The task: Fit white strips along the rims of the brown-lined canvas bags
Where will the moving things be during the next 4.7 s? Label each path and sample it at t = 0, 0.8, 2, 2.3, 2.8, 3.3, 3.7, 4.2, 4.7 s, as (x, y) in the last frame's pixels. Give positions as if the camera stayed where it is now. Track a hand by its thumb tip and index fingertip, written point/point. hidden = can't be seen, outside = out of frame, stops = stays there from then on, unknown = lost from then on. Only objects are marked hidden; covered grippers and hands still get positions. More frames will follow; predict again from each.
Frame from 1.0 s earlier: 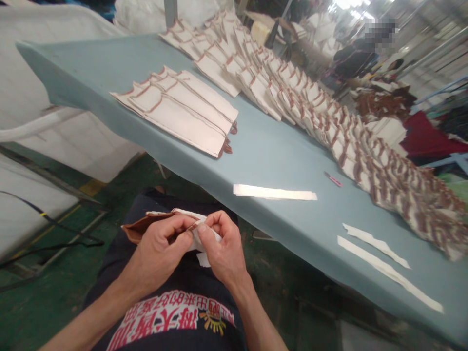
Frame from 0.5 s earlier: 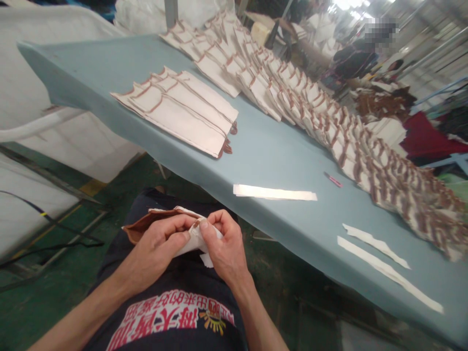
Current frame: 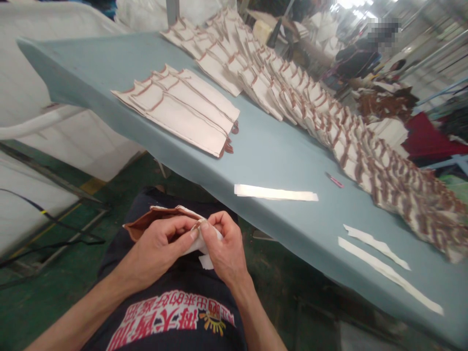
brown-lined cream canvas bag: (165, 224) (167, 225) (172, 223) (173, 222) (172, 224) (171, 223) (172, 220) stops
white fabric strip: (200, 246) (199, 249) (206, 246) (206, 243) (206, 240) (208, 248) (208, 252) (211, 253) (212, 255)

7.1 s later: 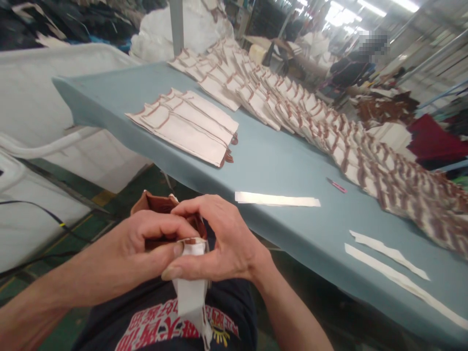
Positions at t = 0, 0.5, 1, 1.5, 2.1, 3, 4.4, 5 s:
brown-lined cream canvas bag: (179, 244) (192, 258) (205, 262) (194, 240) (210, 262) (213, 261) (215, 269) (213, 267)
white fabric strip: (192, 292) (190, 289) (197, 281) (200, 285) (189, 278) (193, 277) (198, 287) (201, 288)
left hand: (184, 247)/(189, 263) (191, 250)/(182, 267) (200, 252)/(193, 255) unknown
right hand: (141, 288)/(164, 229) (170, 247)/(209, 248) (206, 237)/(208, 253) (165, 270)/(181, 219) (179, 242)/(223, 246) (187, 250)/(224, 242) (188, 258)/(222, 256) (190, 258)/(224, 257)

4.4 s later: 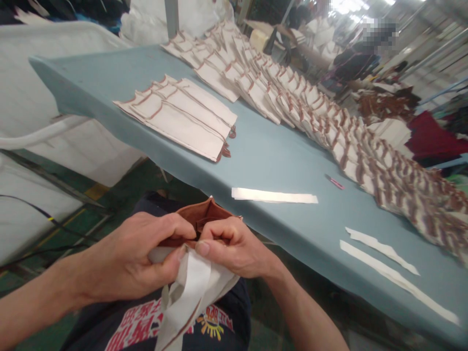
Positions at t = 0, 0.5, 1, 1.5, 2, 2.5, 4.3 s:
brown-lined cream canvas bag: (208, 273) (205, 271) (206, 266) (204, 263) (208, 268) (210, 293) (203, 280)
white fabric strip: (189, 292) (192, 294) (192, 287) (185, 280) (189, 294) (193, 324) (183, 306)
left hand: (175, 241)/(188, 245) (190, 233)/(170, 258) (215, 227)/(175, 246) (206, 217)/(177, 240) (206, 229)/(172, 255) (213, 286)/(167, 284) (198, 240)/(159, 271)
right hand: (176, 264)/(216, 257) (179, 264)/(218, 259) (183, 249)/(220, 253) (192, 237)/(213, 249) (187, 251)/(224, 258) (185, 307)/(216, 297) (186, 265)/(223, 263)

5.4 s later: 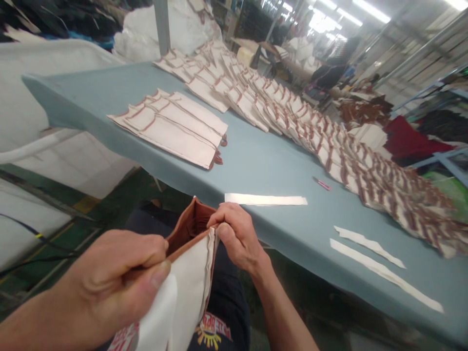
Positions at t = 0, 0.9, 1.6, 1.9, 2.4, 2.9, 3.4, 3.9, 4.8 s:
brown-lined cream canvas bag: (189, 278) (204, 288) (198, 287) (193, 282) (189, 281) (186, 272) (183, 276) (179, 291) (184, 292)
left hand: (166, 252)/(130, 289) (205, 228)/(199, 245) (218, 237)/(200, 253) (213, 233)/(202, 250) (210, 231)/(197, 243) (204, 226)/(191, 235) (204, 229)/(187, 241) (197, 243)/(178, 258) (199, 247)/(189, 268)
right hand: (217, 225)/(208, 235) (227, 227)/(230, 242) (215, 225)/(224, 244) (214, 226)/(221, 241) (206, 222)/(219, 239) (198, 218)/(214, 234) (194, 227)/(213, 238) (196, 240)/(208, 249) (201, 241)/(216, 255)

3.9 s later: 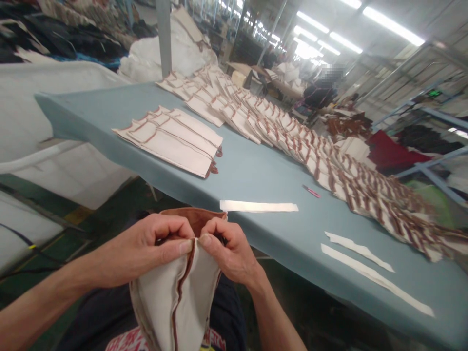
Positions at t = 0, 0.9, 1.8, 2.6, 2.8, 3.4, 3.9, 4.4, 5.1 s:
brown-lined cream canvas bag: (177, 285) (182, 282) (180, 285) (169, 296) (167, 298) (171, 300) (195, 272) (177, 230) (166, 263)
left hand: (194, 242)/(176, 257) (196, 242)/(187, 261) (186, 245)/(171, 258) (193, 249)/(169, 265) (195, 251)/(171, 269) (195, 245)/(172, 264) (204, 220)/(181, 233) (199, 219)/(192, 239) (183, 222)/(178, 244)
right hand: (193, 236)/(204, 249) (198, 237)/(211, 253) (190, 243)/(201, 252) (195, 245)/(193, 255) (199, 242)/(193, 256) (201, 242)/(205, 253) (220, 217)/(215, 225) (188, 224)/(193, 231) (187, 247)/(182, 255)

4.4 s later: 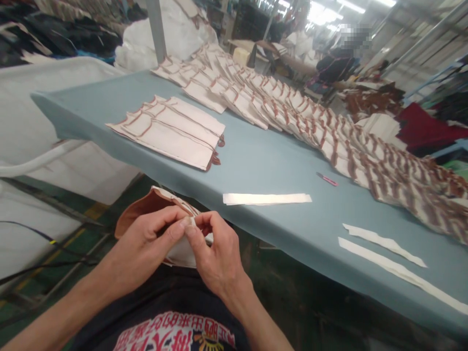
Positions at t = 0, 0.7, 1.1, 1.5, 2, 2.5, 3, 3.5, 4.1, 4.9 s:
brown-lined cream canvas bag: (170, 232) (161, 266) (156, 268) (160, 264) (159, 266) (170, 241) (181, 251) (188, 241) (203, 234) (209, 230)
left hand: (193, 219)/(187, 241) (177, 222)/(175, 244) (165, 257)/(163, 269) (158, 265)/(149, 287) (166, 257)/(172, 253) (182, 233)/(180, 246) (185, 222)/(174, 244) (200, 212)/(190, 228) (229, 207)/(233, 196) (234, 213)/(232, 199)
right hand: (182, 225)/(191, 230) (184, 248)/(180, 256) (173, 263)/(175, 278) (166, 264)/(166, 275) (166, 264)/(169, 268) (187, 236)/(187, 245) (229, 207)/(229, 206) (228, 198)/(229, 200) (243, 183)/(241, 195) (243, 183)/(243, 193)

